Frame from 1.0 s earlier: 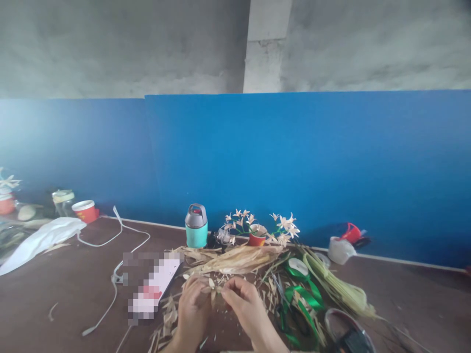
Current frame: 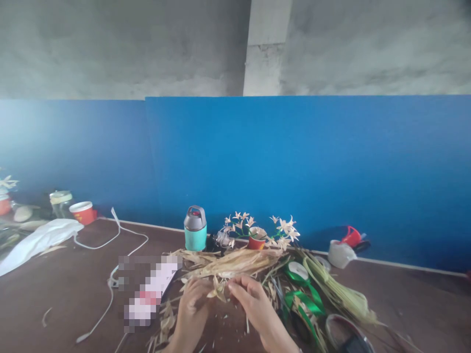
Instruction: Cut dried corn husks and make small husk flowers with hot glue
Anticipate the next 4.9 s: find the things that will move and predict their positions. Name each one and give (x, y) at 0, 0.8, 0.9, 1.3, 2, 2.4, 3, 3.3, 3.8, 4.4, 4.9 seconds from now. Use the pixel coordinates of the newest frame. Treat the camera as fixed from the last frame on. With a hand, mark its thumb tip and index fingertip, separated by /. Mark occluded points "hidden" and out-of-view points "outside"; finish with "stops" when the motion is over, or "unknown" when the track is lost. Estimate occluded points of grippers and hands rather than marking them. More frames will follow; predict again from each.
small corn husk flower: (218, 289) (218, 297) (219, 301) (221, 292) (217, 288) (208, 283) (201, 277) (201, 279) (202, 280) (202, 279) (210, 284)
black-handled scissors: hidden hidden hidden hidden (284, 308) (283, 308) (287, 311) (287, 312) (218, 317) (219, 317) (249, 316)
green satin ribbon: (302, 302) (302, 302) (302, 302) (302, 302) (302, 302) (302, 302) (294, 306) (293, 308) (301, 310) stops
left hand: (214, 293)/(218, 300) (221, 304)/(219, 313) (221, 304)/(220, 313) (218, 299)/(221, 301) (215, 295)/(215, 300) (214, 287)/(212, 290) (209, 283)/(207, 282) (208, 282)/(208, 281) (210, 285)/(208, 285) (212, 285)/(211, 285) (217, 287)/(212, 297)
right hand: (230, 285)/(229, 295) (225, 296)/(224, 299) (227, 296)/(227, 302) (227, 286)/(230, 299) (237, 277)/(237, 292) (291, 324)/(288, 305) (290, 323)/(282, 303) (288, 325)/(282, 306) (216, 319)/(214, 324) (210, 317)/(214, 320) (256, 329)/(251, 309)

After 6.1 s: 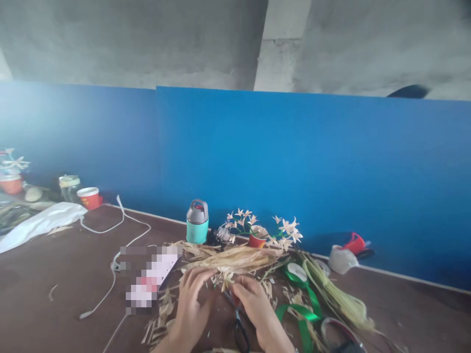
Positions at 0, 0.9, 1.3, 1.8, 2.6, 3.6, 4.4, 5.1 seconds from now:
small corn husk flower: (225, 279) (215, 280) (216, 284) (217, 285) (219, 290) (220, 287) (218, 289) (215, 288)
left hand: (214, 288)/(216, 275) (214, 286)/(214, 287) (217, 291)/(216, 292) (220, 293)/(217, 293) (215, 293)/(221, 298) (216, 291)/(218, 293) (213, 293)/(214, 294) (213, 288)/(210, 294)

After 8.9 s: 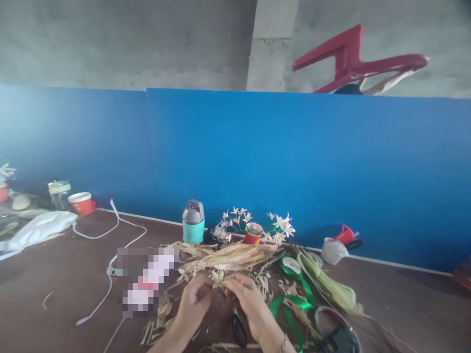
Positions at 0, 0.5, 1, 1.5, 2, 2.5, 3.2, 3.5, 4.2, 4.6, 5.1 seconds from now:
right hand: (226, 283)/(227, 291) (221, 286)/(221, 295) (219, 286)/(221, 284) (222, 287)/(224, 293) (227, 290)/(226, 286) (224, 287)/(223, 291) (222, 289)/(225, 294) (221, 289)/(225, 293) (222, 290)/(226, 296) (223, 294)/(226, 299) (221, 293)/(222, 298)

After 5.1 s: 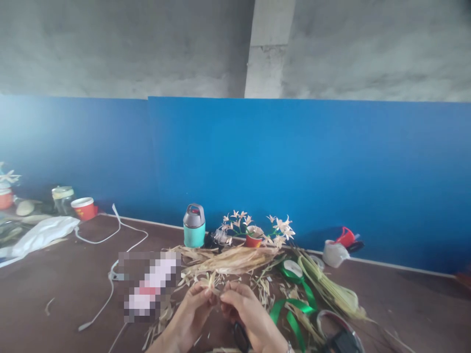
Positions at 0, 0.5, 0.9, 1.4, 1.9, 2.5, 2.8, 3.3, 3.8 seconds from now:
small corn husk flower: (211, 284) (217, 290) (204, 277) (218, 285) (218, 291) (217, 297) (218, 297) (216, 296) (210, 287)
left hand: (212, 290)/(212, 299) (218, 298)/(214, 298) (207, 283)/(204, 293) (217, 292)/(216, 295) (215, 300)/(215, 304) (223, 305)/(218, 309) (223, 307)/(216, 312) (224, 305)/(217, 308) (217, 288)/(218, 286)
right hand: (222, 296)/(223, 302) (222, 296)/(219, 302) (223, 292)/(224, 295) (226, 286)/(225, 297) (224, 294)/(223, 302) (226, 296)/(225, 302) (225, 295)/(225, 301) (224, 293)/(225, 301) (220, 311)/(211, 304)

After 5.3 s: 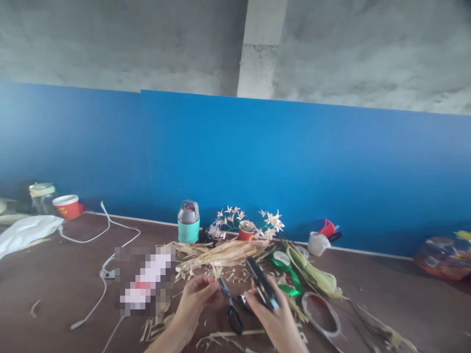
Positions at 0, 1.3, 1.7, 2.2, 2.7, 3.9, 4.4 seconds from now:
small corn husk flower: (216, 272) (206, 271) (206, 271) (206, 272) (206, 272) (209, 269) (210, 268)
black hot glue gun: hidden (226, 285) (226, 285) (226, 286) (226, 286) (228, 283) (288, 288)
left hand: (220, 282)/(216, 288) (208, 271)/(206, 277) (208, 271)/(205, 278) (209, 272)/(206, 279) (210, 273)/(206, 279) (210, 273)/(207, 278) (212, 276)/(209, 281)

